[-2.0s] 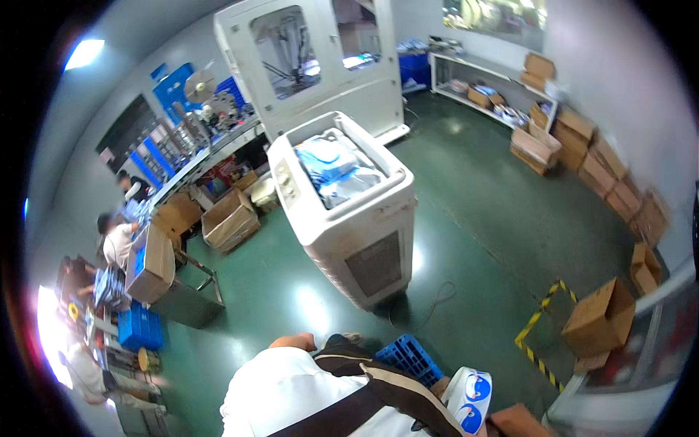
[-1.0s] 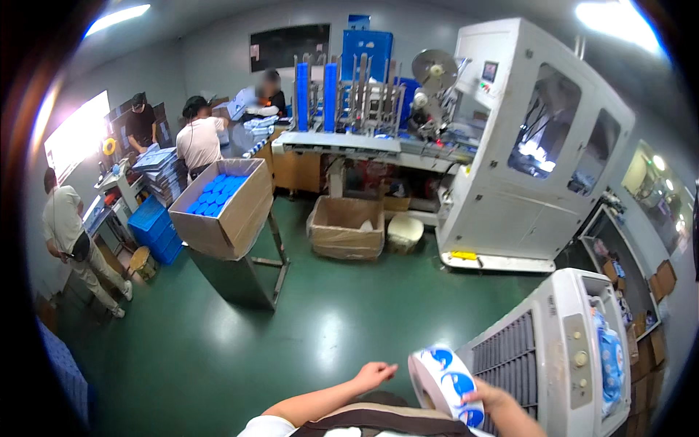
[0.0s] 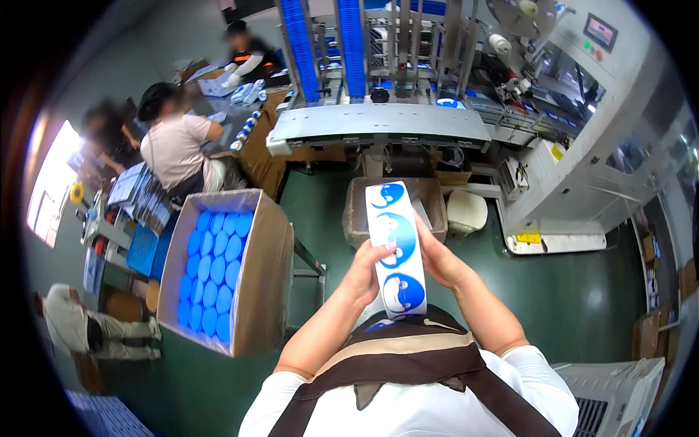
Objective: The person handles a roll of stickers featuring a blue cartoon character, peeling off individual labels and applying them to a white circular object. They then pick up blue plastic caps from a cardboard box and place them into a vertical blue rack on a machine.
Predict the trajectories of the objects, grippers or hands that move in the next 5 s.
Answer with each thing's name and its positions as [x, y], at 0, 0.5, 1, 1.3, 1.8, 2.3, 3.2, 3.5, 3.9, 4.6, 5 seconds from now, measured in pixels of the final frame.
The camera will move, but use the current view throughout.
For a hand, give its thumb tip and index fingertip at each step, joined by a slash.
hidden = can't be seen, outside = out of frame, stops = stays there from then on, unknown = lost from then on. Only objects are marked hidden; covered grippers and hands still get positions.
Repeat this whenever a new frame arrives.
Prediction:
roll of blue cartoon stickers: [396, 251] [405, 170] [407, 118] [398, 113] [398, 107] [395, 114] [404, 123] [403, 122] [401, 129] [400, 123] [409, 131]
small white tape strip: hidden hidden hidden hidden hidden hidden hidden hidden hidden [387, 158] [406, 138]
left hand: [392, 244]/[398, 233] [396, 159]/[393, 152] [391, 108]/[389, 108] [389, 96]/[397, 105] [388, 98]/[391, 99] [389, 107]/[384, 105] [397, 118]/[390, 110] [396, 115]/[390, 113] [394, 110]/[393, 114] [399, 107]/[404, 112] [395, 114]/[398, 118]
right hand: [417, 248]/[405, 210] [420, 151]/[410, 147] [421, 104]/[424, 105] [416, 99]/[420, 103] [418, 98]/[416, 97] [419, 97]/[413, 100] [425, 109]/[418, 107] [426, 110]/[417, 110] [423, 111]/[414, 110] [407, 130]/[423, 109] [417, 122]/[420, 116]

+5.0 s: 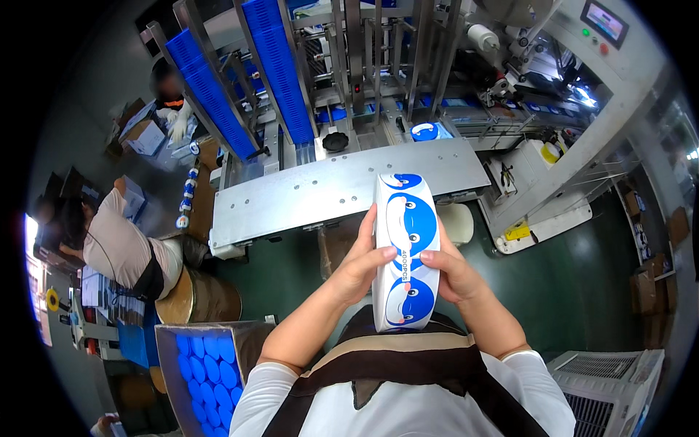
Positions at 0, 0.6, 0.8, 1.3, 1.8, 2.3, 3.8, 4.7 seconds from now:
roll of blue cartoon stickers: [406, 251] [391, 224] [378, 192] [384, 195] [401, 179] [399, 180] [419, 174] [419, 175]
small white tape strip: [405, 265] [388, 268] [391, 240] hidden hidden hidden hidden hidden
left hand: [387, 246]/[379, 208] [387, 250]/[367, 181] [398, 225]/[371, 161] [434, 222]/[415, 175] [446, 217]/[412, 172] [435, 221]/[427, 171] [441, 174]/[424, 153] [440, 175]/[423, 153]
right hand: [425, 258]/[414, 206] [418, 260]/[411, 203] [416, 236]/[404, 200] [425, 237]/[416, 223] [455, 208]/[453, 197] [443, 186]/[438, 169] [450, 171]/[448, 168] [452, 174]/[450, 170]

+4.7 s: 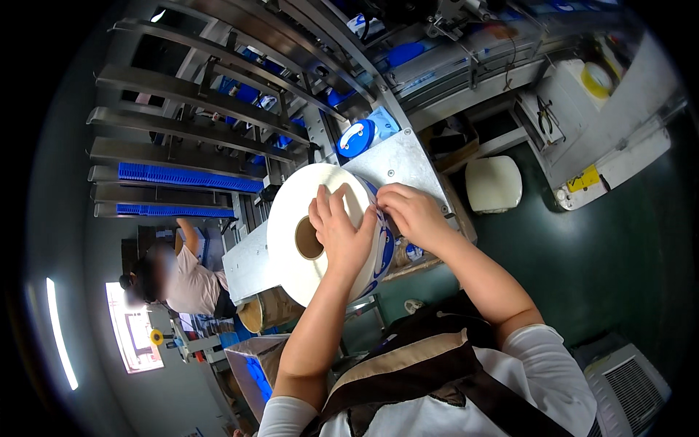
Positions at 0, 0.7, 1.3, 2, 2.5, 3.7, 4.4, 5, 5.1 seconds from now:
small white tape strip: hidden hidden hidden hidden [384, 212] [389, 221] [397, 229] [432, 208] [430, 204]
left hand: [372, 211]/[342, 188] [372, 212]/[342, 188] [372, 213]/[341, 187] [372, 214]/[341, 186] [371, 213]/[341, 187] [376, 233]/[352, 191] [375, 232]/[351, 191] [378, 241]/[352, 190] [378, 242]/[352, 190]
right hand: [387, 206]/[382, 201] [389, 207]/[384, 197] [384, 212]/[383, 204] [387, 215]/[386, 206] [400, 222]/[399, 217] [398, 225]/[404, 220] [416, 236]/[413, 231] [425, 242]/[435, 211] [415, 248]/[428, 208]

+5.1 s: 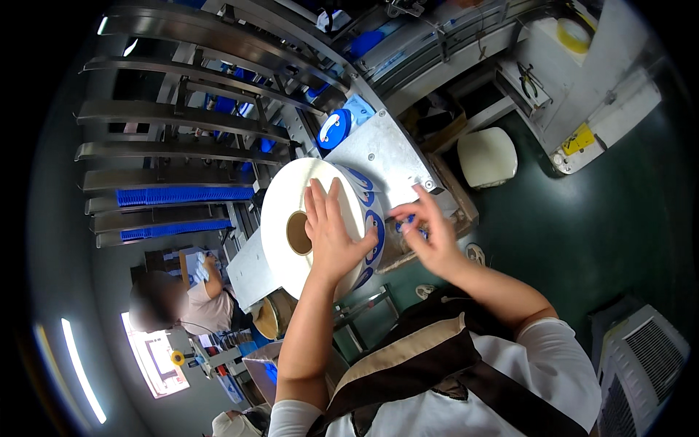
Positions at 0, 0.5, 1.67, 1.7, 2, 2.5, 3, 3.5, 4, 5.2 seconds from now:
roll of blue cartoon stickers: [320, 231] hidden [320, 230] [320, 230] [321, 230] [320, 230] [316, 232] [308, 235] stops
small white tape strip: [414, 182] [399, 193] [377, 174] [377, 175] [386, 171] [380, 168] [360, 181] [436, 218] [396, 324] [393, 309]
right hand: [406, 230]/[413, 187] [389, 242]/[401, 194] [382, 225]/[384, 172] [384, 225]/[385, 173] [389, 221]/[391, 172] [385, 215]/[384, 169] [379, 215]/[373, 175] [436, 226]/[443, 224] [403, 339]/[408, 337] [390, 326]/[397, 319]

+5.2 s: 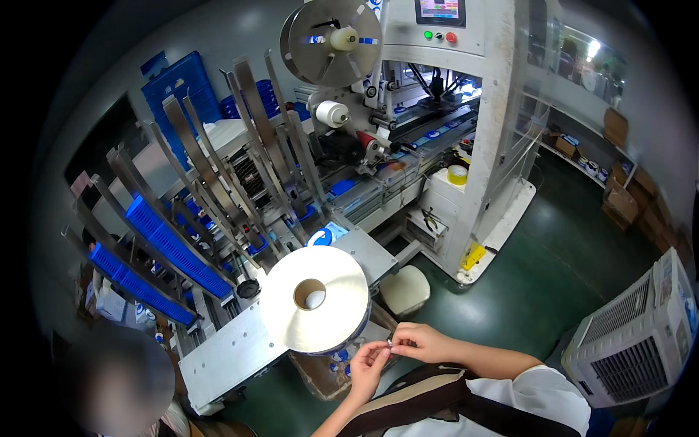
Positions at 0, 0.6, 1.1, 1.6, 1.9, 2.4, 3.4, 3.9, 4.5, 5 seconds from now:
small white tape strip: [390, 343] [390, 347] [390, 350] [392, 356] [390, 356] [386, 360] [386, 366] hidden hidden hidden
left hand: [387, 351]/[385, 343] [391, 352]/[386, 347] [389, 353]/[386, 347] [387, 357]/[389, 354] [386, 359]/[389, 358] [382, 363]/[382, 361] [383, 372]/[381, 365] [342, 362]/[341, 363] [329, 366]/[323, 369] [332, 382]/[334, 384]
right hand: [394, 353]/[396, 349] [398, 353]/[399, 348] [397, 354]/[397, 349] [397, 359]/[396, 352] [395, 363]/[389, 354] [394, 366]/[390, 359] [388, 363]/[388, 367] [415, 351]/[411, 354] [441, 329]/[436, 332] [404, 263]/[402, 262]

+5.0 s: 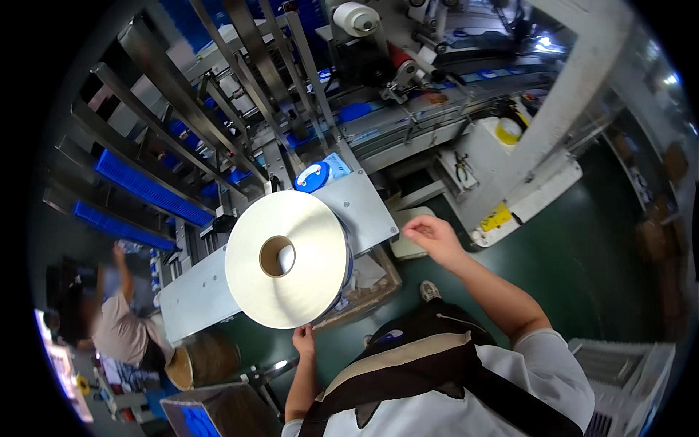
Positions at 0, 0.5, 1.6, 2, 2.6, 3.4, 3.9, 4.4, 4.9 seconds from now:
left hand: [308, 323]/[309, 326] [362, 323]/[360, 321] [276, 324]/[270, 321] [305, 315]/[280, 311] [351, 230]/[332, 224] [341, 206]/[335, 204] [302, 198]/[292, 189] [315, 233]/[301, 220] [334, 258]/[318, 243]
right hand: [407, 235]/[405, 233] [348, 247]/[339, 223] [354, 234]/[356, 231] [363, 241]/[365, 237] [423, 222]/[425, 218] [461, 185]/[463, 182] [591, 68]/[599, 59] [586, 79]/[584, 74] [360, 221]/[353, 215]

